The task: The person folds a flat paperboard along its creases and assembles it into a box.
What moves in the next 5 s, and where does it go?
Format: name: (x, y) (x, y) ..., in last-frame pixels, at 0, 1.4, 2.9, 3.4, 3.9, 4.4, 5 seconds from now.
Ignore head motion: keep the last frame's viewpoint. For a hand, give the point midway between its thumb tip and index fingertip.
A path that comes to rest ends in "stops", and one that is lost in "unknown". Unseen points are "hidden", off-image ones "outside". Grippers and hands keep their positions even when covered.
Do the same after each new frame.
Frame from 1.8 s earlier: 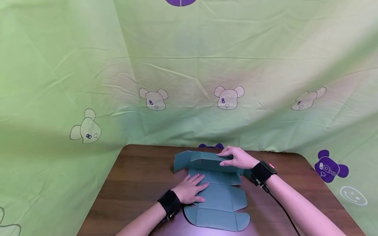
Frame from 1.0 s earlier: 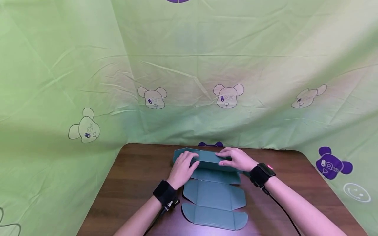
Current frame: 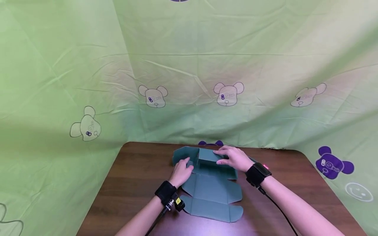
left hand: (192, 163) (188, 152) (192, 174) (197, 165) (204, 157) (200, 153) (199, 156)

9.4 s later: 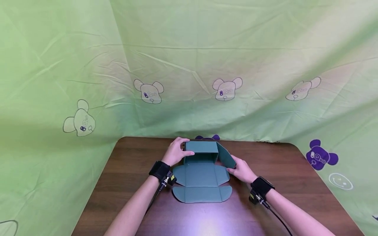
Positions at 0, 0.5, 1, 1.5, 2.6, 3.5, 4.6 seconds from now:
right hand: (228, 164) (223, 163) (221, 149) (217, 151) (215, 150) (216, 153) (226, 158)

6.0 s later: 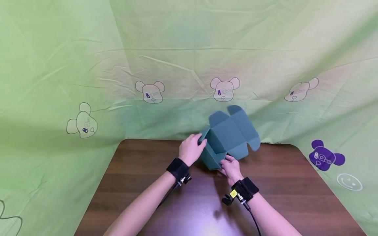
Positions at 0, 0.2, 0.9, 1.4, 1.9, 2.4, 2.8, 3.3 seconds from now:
teal paperboard box: (222, 143) (211, 150) (205, 157) (206, 156) (206, 158) (206, 161) (205, 160) (204, 163)
left hand: (205, 138) (196, 151) (181, 149) (183, 138) (194, 140) (193, 154) (195, 155) (197, 172)
right hand: (223, 161) (225, 161) (235, 153) (236, 145) (226, 144) (223, 157) (220, 159) (214, 176)

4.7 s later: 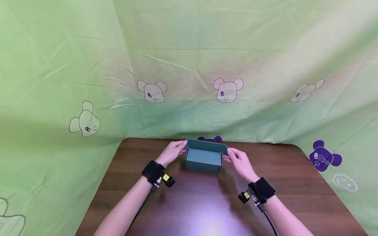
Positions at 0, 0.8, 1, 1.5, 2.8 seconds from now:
left hand: (187, 143) (191, 146) (191, 147) (191, 154) (196, 155)
right hand: (228, 152) (226, 151) (224, 150) (224, 158) (222, 157)

